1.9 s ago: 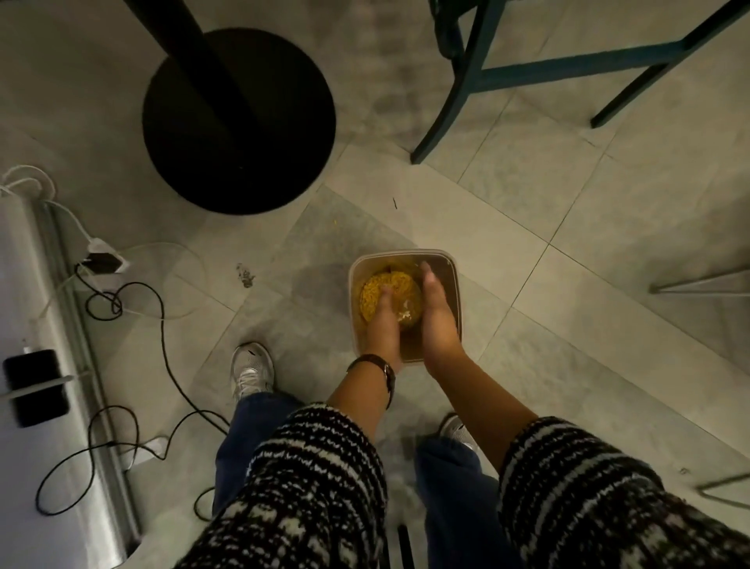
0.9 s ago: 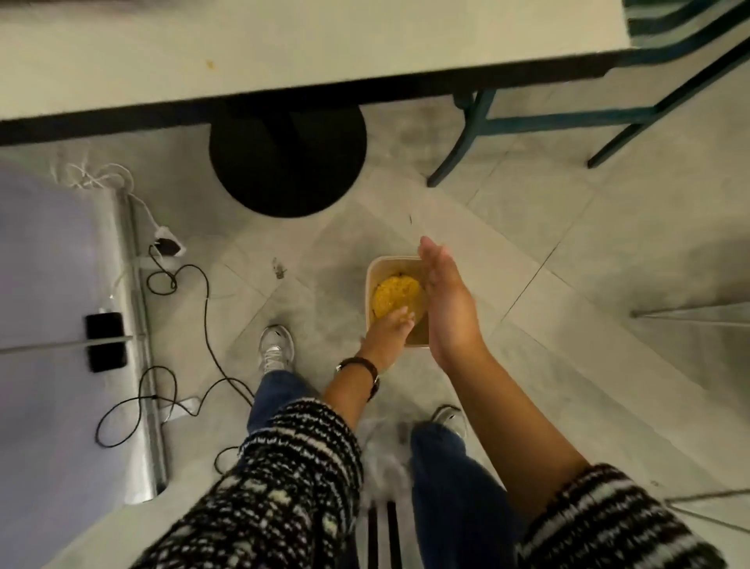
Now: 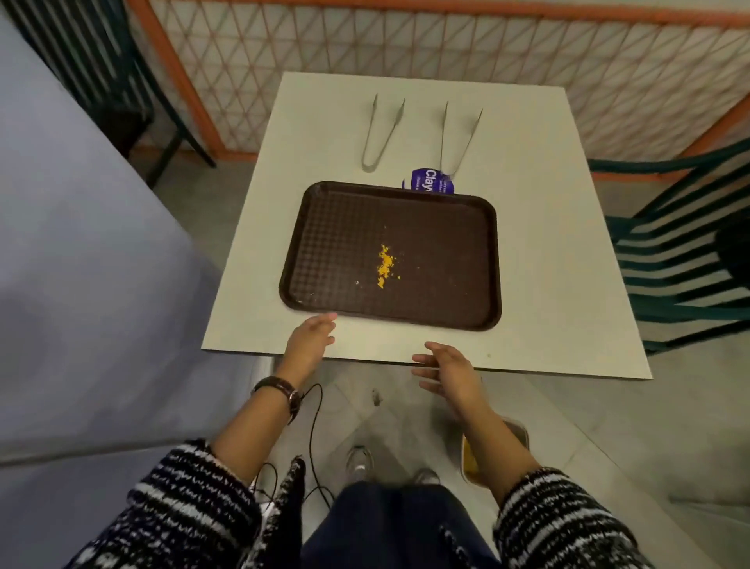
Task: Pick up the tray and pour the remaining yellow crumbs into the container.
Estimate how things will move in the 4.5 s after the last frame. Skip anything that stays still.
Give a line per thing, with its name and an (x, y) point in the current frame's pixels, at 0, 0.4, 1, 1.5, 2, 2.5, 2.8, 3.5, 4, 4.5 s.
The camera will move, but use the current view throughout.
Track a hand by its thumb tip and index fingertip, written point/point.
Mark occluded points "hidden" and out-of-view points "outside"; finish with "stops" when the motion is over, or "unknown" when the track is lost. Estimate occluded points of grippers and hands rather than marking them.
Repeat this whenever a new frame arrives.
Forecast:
brown plastic tray: (391, 255) (390, 253) (432, 318) (441, 331) (545, 446) outside (577, 546) (490, 512) (514, 507) (524, 506)
small pile of yellow crumbs: (386, 266) (385, 265) (442, 329) (456, 342) (569, 452) outside (596, 557) (504, 512) (520, 505) (528, 502)
left hand: (332, 324)/(338, 315) (287, 294)/(277, 289) (326, 372)/(322, 384) (324, 337)/(323, 333) (443, 468)/(439, 471) outside (491, 567)/(489, 568) (439, 536)/(439, 545) (485, 508)/(478, 514) (505, 510)/(489, 481)
right hand: (436, 346)/(424, 346) (436, 317)/(422, 328) (443, 393)/(436, 410) (475, 434)/(464, 434) outside/(630, 564) outside outside outside outside/(558, 561) (592, 560)/(575, 547)

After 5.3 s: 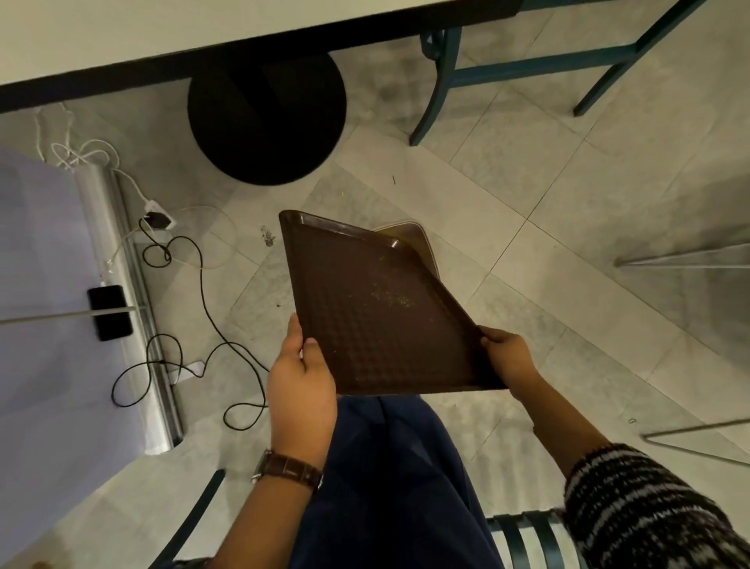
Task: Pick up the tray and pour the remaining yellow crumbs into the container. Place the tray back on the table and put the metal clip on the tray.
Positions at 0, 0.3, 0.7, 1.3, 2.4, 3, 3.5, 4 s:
brown plastic tray: (381, 309) (395, 309) (384, 314) (376, 375) outside (102, 29) outside outside
left hand: (306, 338)/(297, 308) (335, 307)/(330, 284) (317, 316)/(317, 291) (126, 459)/(166, 405) unknown
right hand: (490, 338)/(476, 331) (485, 367)/(471, 356) (474, 366)/(465, 356) (557, 433)/(529, 438) outside (232, 177)/(343, 158) outside outside

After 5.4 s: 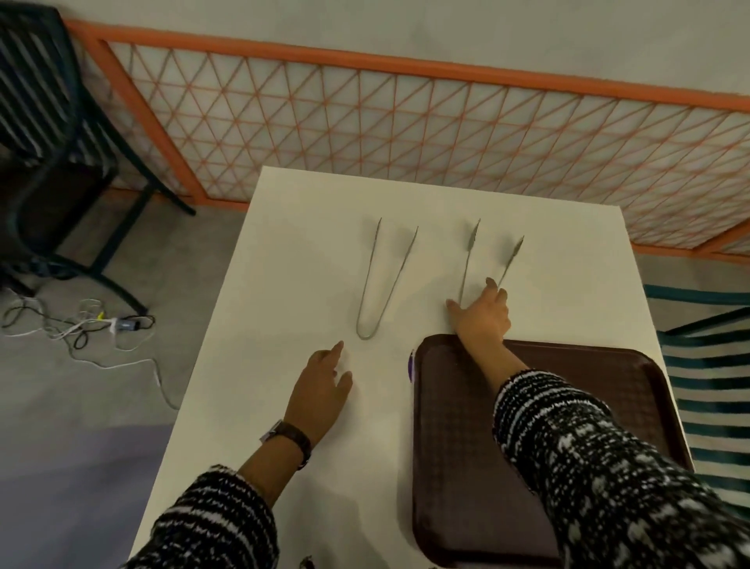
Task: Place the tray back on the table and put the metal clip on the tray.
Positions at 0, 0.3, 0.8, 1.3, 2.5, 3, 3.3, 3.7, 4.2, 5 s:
metal tongs: (384, 279) (384, 279) (383, 279) (387, 307) (485, 481) (494, 468) (505, 444) stops
metal tongs: (485, 279) (476, 270) (471, 302) (560, 425) (604, 466) stops
left hand: (348, 369)/(340, 338) (350, 344)/(341, 316) (387, 315)/(354, 281) (402, 353)/(370, 324) (494, 534)/(502, 524) (511, 535)/(476, 486) (528, 500)/(484, 461) (529, 490)/(477, 449) (495, 545)/(440, 479) (497, 520)/(495, 487)
right hand: (450, 301)/(490, 282) (458, 299)/(489, 269) (471, 351)/(487, 304) (567, 480)/(577, 426) (581, 488)/(621, 459) (572, 483)/(618, 457) (607, 504)/(640, 475) (634, 544)/(655, 509) outside/(628, 525) (594, 531)/(588, 492)

